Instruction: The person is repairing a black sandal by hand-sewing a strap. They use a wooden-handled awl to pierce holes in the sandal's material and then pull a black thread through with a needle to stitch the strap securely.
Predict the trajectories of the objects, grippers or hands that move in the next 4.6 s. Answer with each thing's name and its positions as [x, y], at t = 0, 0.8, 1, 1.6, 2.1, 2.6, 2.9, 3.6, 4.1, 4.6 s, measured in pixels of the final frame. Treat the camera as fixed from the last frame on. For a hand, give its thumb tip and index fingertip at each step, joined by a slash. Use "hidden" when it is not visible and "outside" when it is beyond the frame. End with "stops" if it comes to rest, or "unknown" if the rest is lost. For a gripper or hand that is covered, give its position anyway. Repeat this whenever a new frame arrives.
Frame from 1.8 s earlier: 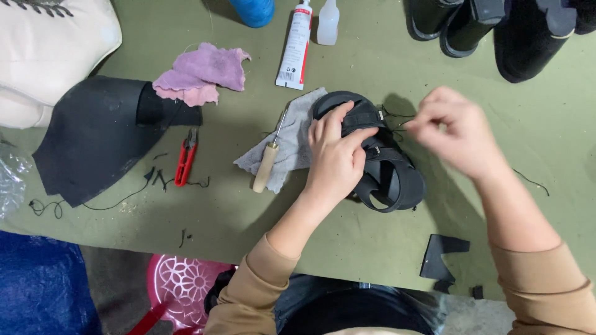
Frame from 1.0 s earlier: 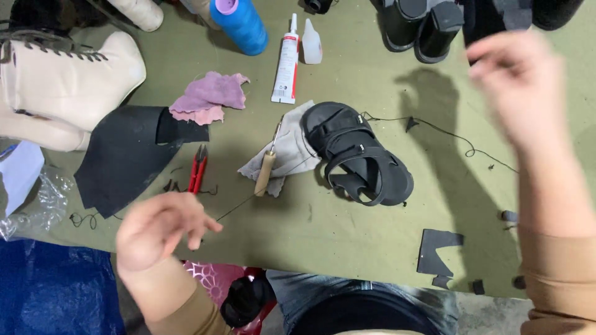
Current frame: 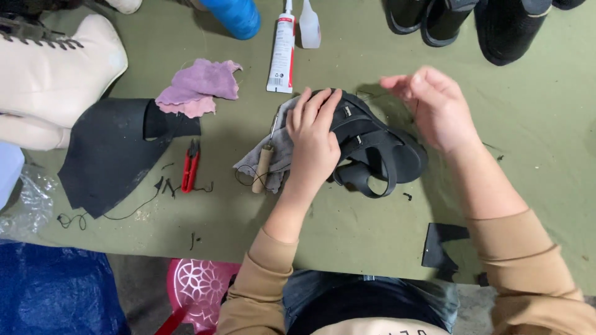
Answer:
black sandal: [367, 141] [377, 155] [378, 157] [365, 172] [372, 182] [366, 181] [363, 177] [367, 177] [367, 182] [369, 182]
long black thread: [391, 93] [446, 95] [457, 96] [428, 92] [438, 97] [404, 123] [398, 130] [436, 156] [470, 181] [401, 134]
left hand: [322, 133]/[339, 91] [333, 148]/[354, 107] [340, 147]/[353, 110] [331, 152]/[324, 130] [339, 129]/[332, 141] [328, 130]/[328, 143] [331, 128]/[328, 140] [328, 128]/[328, 140] stops

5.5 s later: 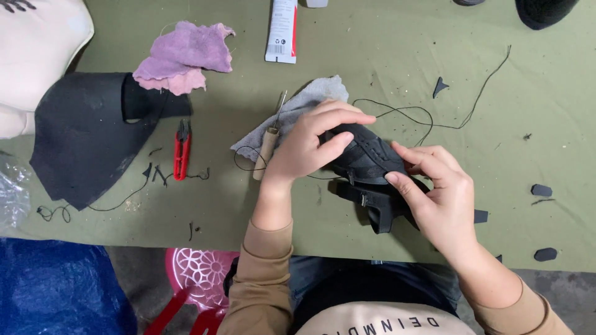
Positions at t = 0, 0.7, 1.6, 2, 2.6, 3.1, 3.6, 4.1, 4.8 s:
black sandal: [372, 172] [377, 171] [385, 170] [401, 149] [412, 148] [408, 144] [400, 161] [390, 197] [387, 195]
long black thread: [431, 124] [431, 124] [431, 124] [431, 124] [431, 124] [431, 124] [431, 124] [431, 124] [459, 148]
left hand: [351, 132]/[372, 121] [357, 120]/[364, 122] [370, 121]/[366, 123] [380, 108]/[380, 75] [417, 103]/[401, 73] [398, 65]/[368, 86] [402, 75]/[393, 86] [361, 130]/[356, 134] [360, 120]/[356, 131]
right hand: [391, 174]/[394, 146] [392, 171]/[396, 143] [395, 167]/[401, 141] [442, 134]/[433, 107] [428, 125]/[421, 93] [417, 104]/[432, 112] [422, 152]/[416, 125] [415, 186]/[409, 139] [460, 226]/[447, 244]

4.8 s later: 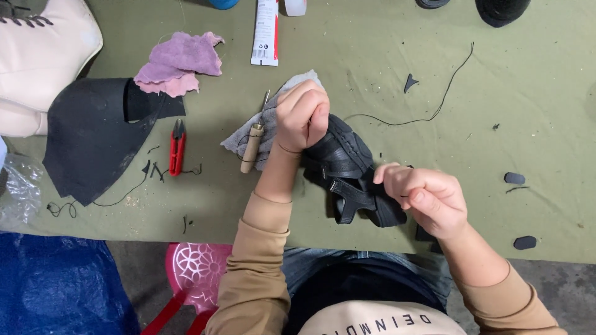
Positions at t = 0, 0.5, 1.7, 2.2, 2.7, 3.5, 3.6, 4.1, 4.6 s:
black sandal: [352, 169] [350, 167] [379, 145] [359, 140] [365, 136] [374, 133] [374, 132] [371, 135] [378, 129]
long black thread: [410, 122] [408, 122] [487, 137] [487, 134] [497, 137] [505, 137] [511, 137] [278, 137] [527, 148]
left hand: [322, 101]/[324, 114] [320, 99]/[323, 111] [337, 59]/[332, 77] [361, 170]/[345, 143] [354, 148]/[359, 142] [332, 155]/[331, 162] [273, 154]/[276, 158] [5, 188]/[26, 196] [222, 221]/[233, 206]
right hand: [414, 192]/[407, 213] [414, 182]/[406, 205] outside [395, 154]/[404, 122] [391, 161]/[383, 166] [387, 162]/[380, 170] [383, 162]/[378, 169] [381, 168]/[373, 164] [367, 176]/[370, 146]

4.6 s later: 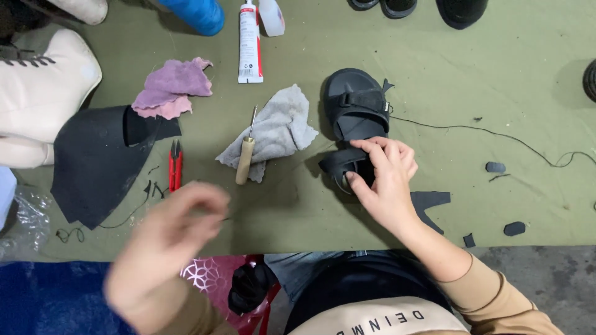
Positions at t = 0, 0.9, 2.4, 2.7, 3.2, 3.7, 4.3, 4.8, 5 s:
black sandal: [358, 128] [359, 125] [348, 132] [349, 140] [349, 140] [349, 140] [340, 139] stops
wooden-handled awl: [247, 152] [247, 152] [247, 152] [247, 152] [247, 152] [247, 152] [244, 150] [184, 207] [258, 192]
long black thread: [475, 128] [489, 125] [288, 118] [271, 128] [389, 103] [449, 104] stops
left hand: [214, 223]/[224, 208] [348, 133]/[351, 132] [229, 127]/[243, 132] [171, 145]/[172, 144] [159, 161]/[161, 154] [245, 180]/[222, 160] [249, 165]/[221, 134] [190, 214]/[185, 199] [264, 203]/[264, 174]
right hand: [351, 174]/[352, 145] [366, 174]/[358, 167] [366, 167]/[356, 149] [398, 109]/[383, 87] [431, 106]/[431, 110] [508, 123]/[507, 114] [354, 169]/[352, 143] [361, 169]/[361, 154] [362, 169]/[362, 156]

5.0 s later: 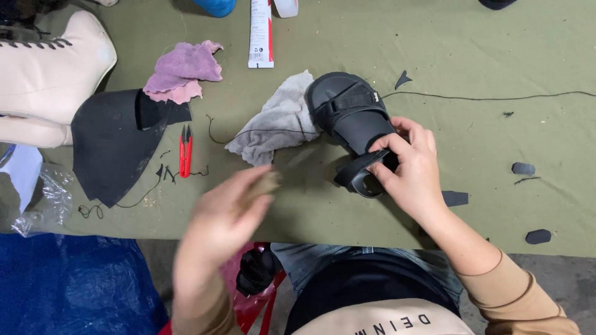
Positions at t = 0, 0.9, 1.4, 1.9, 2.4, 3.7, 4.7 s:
wooden-handled awl: [261, 186] [342, 136] [343, 134] [342, 134] [343, 134] [348, 124] [349, 118]
left hand: [265, 199]/[267, 169] [339, 148]/[331, 142] [336, 146]/[329, 143] [336, 145]/[329, 144] [335, 145]/[329, 144] [336, 131]/[333, 123] [348, 116]/[332, 125]

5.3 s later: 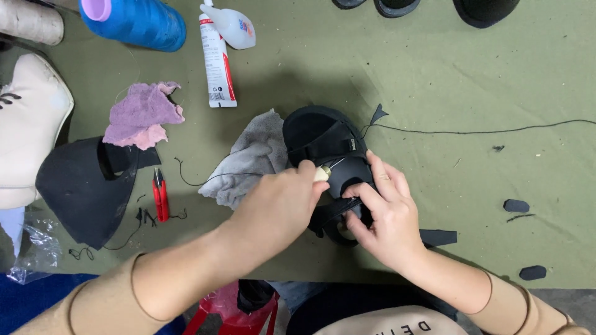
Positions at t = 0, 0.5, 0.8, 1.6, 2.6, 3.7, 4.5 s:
wooden-handled awl: [320, 174] [328, 174] [323, 167] [329, 167] [333, 168] [335, 165] [298, 186]
left hand: [318, 179]/[305, 182] [332, 183]/[310, 182] [325, 162]/[305, 191] [332, 175]/[311, 184] [334, 173]/[318, 185] [337, 173]/[318, 170] [302, 197]/[294, 177]
right hand: [350, 209]/[349, 199] [352, 210]/[366, 172] [352, 206]/[365, 157] [356, 204]/[367, 154] [357, 202]/[369, 154] [354, 205]/[368, 156] [336, 220]/[343, 183]

